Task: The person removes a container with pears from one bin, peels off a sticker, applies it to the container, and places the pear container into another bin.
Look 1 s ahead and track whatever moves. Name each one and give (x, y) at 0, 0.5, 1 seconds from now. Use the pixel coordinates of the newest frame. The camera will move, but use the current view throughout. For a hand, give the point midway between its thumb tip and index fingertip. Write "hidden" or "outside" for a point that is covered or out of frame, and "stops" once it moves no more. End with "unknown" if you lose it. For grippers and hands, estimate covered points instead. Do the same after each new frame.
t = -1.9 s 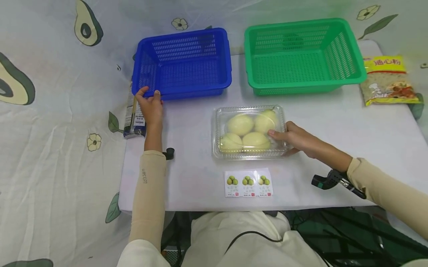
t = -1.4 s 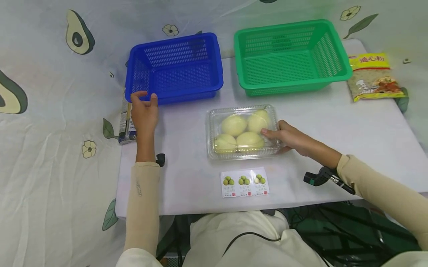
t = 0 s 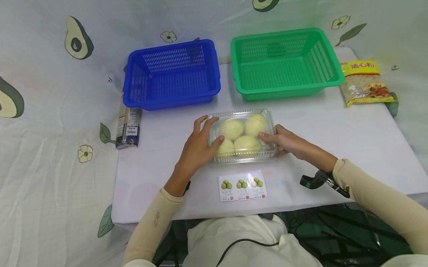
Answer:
right hand: (267, 135) (268, 132) (297, 118)

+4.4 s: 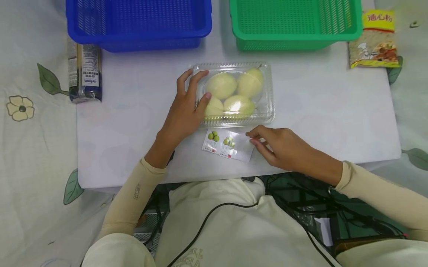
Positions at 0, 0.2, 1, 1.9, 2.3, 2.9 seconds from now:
white pear label sticker: (250, 138) (259, 116) (231, 88) (230, 91) (229, 94) (232, 95)
right hand: (252, 139) (262, 119) (236, 96) (235, 101) (226, 90) (225, 93)

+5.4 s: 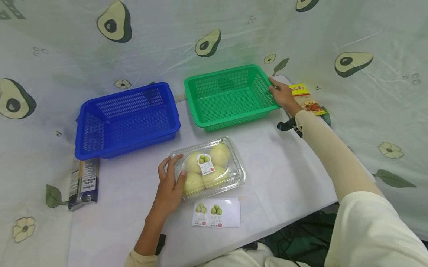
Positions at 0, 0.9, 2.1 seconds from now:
clear plastic container of pears: (207, 168) (207, 166) (221, 141)
white pear label sticker: (205, 165) (205, 160) (224, 138)
left hand: (182, 163) (180, 159) (192, 131)

